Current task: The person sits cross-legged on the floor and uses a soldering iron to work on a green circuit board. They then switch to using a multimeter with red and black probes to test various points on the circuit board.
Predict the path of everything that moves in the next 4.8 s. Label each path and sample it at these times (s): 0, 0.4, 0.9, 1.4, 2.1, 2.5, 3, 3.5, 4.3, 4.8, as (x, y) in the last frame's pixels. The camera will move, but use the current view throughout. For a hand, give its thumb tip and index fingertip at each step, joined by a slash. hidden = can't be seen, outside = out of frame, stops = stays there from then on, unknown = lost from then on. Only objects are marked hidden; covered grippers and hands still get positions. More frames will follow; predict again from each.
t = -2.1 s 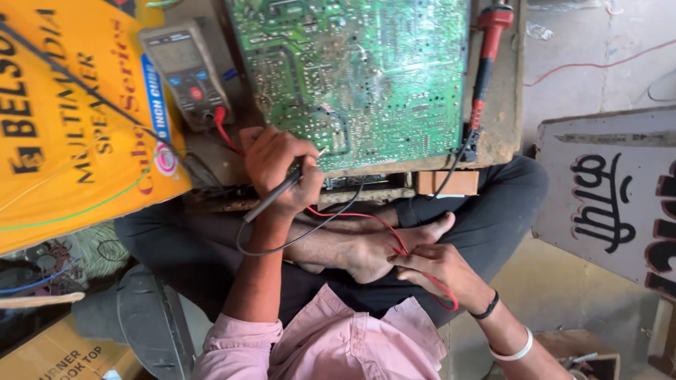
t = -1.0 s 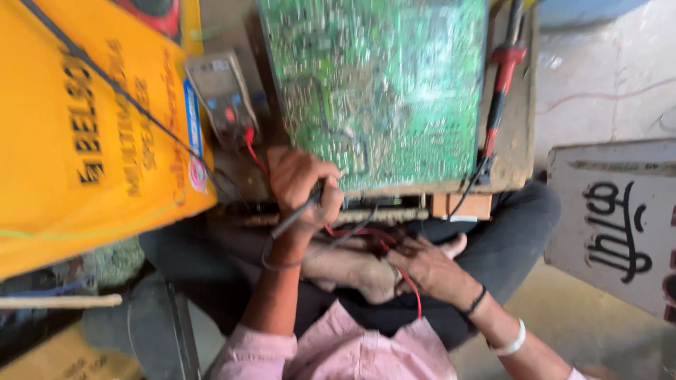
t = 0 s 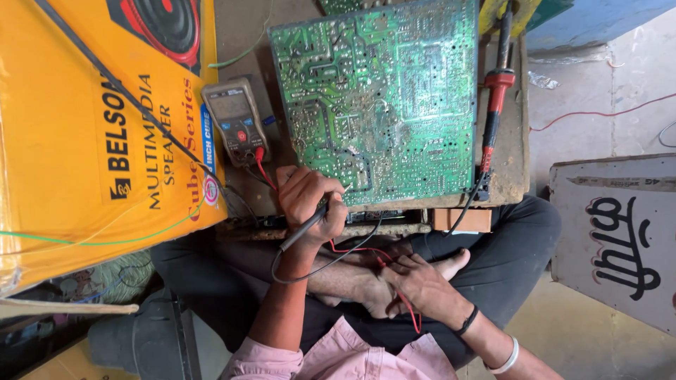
red multimeter probe: (396, 286) (414, 274) (400, 282) (393, 280) (384, 280) (385, 278) (385, 278) (386, 274) stops
right hand: (396, 314)/(387, 276) (408, 289)/(405, 267) (400, 306)/(389, 272) (395, 296)/(382, 267) (388, 299)/(378, 262) (379, 298)/(378, 259) (455, 258)/(427, 292) (453, 257)/(413, 279) (451, 255)/(414, 282) (379, 297)/(374, 263)

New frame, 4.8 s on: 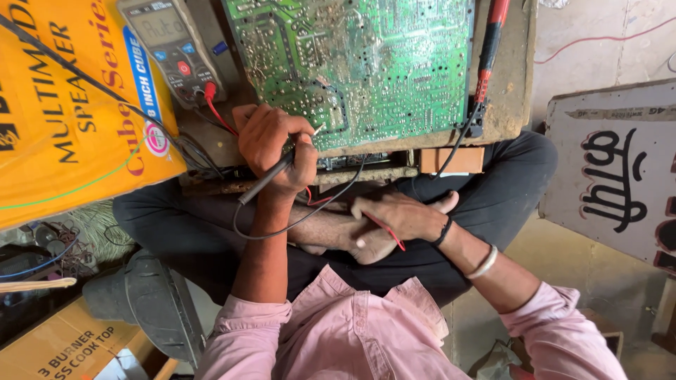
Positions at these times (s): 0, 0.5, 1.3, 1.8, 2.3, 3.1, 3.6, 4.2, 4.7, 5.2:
red multimeter probe: (375, 221) (376, 221) (413, 211) (375, 139) stops
right hand: (369, 248)/(362, 213) (372, 270)/(367, 219) (436, 229)/(399, 192) (364, 130)/(357, 129) (365, 128)/(361, 128) (364, 132)/(358, 129) (362, 124)/(363, 125) stops

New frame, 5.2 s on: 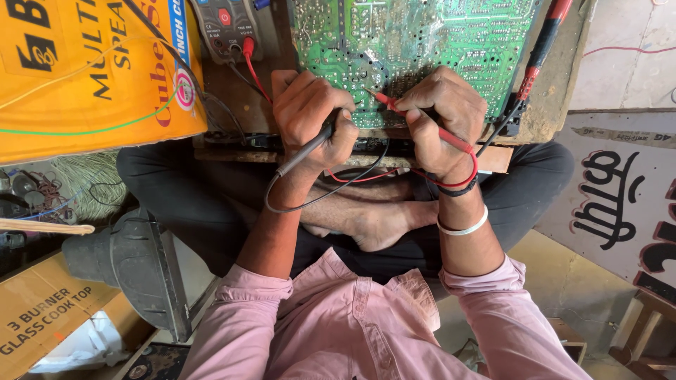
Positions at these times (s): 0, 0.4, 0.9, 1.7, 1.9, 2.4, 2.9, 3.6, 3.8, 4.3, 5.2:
red multimeter probe: (418, 119) (417, 119) (417, 118) (416, 111) (416, 110) (417, 104) (417, 106) (417, 111) stops
right hand: (409, 107)/(408, 105) (411, 107)/(408, 103) (410, 106)/(407, 102) (410, 100)/(408, 97) (412, 100)/(409, 94) (416, 94)/(412, 89) (413, 99)/(411, 91) (408, 100)/(408, 95) stops

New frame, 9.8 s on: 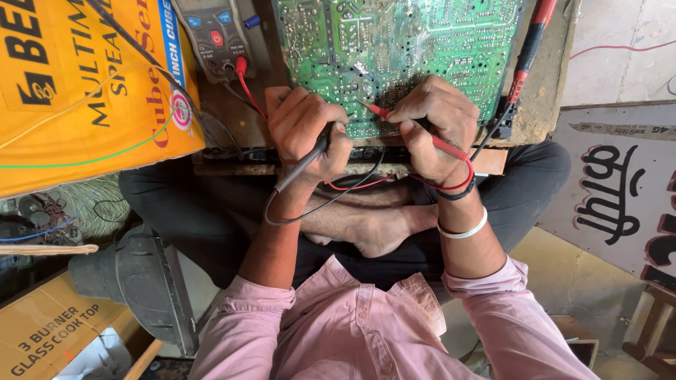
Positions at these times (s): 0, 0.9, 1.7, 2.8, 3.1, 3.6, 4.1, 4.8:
red multimeter probe: (414, 129) (411, 130) (413, 135) (415, 140) (415, 138) (417, 138) (425, 142) (434, 109)
right hand: (401, 119)/(398, 115) (401, 121)/(397, 117) (403, 127)/(398, 122) (407, 130)/(401, 124) (407, 130)/(400, 126) (407, 134)/(402, 129) (415, 134)/(411, 127) (423, 107)/(436, 81)

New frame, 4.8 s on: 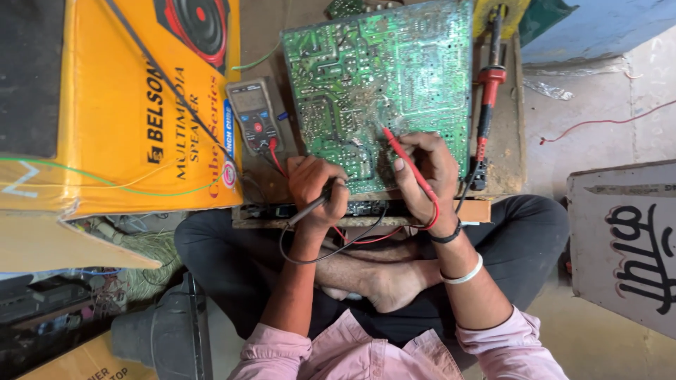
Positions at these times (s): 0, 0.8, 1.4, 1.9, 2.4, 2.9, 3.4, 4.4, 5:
red multimeter probe: (407, 159) (395, 135) (389, 122) (382, 120) (383, 120) (385, 119) (387, 127) (391, 136) (394, 136)
right hand: (398, 158)/(406, 140) (390, 149)/(395, 127) (390, 144)/(392, 117) (388, 145)/(381, 115) (387, 146)/(383, 117) (389, 147)/(387, 118) (394, 148)/(390, 124) (393, 153)/(392, 126) (394, 156)/(396, 127)

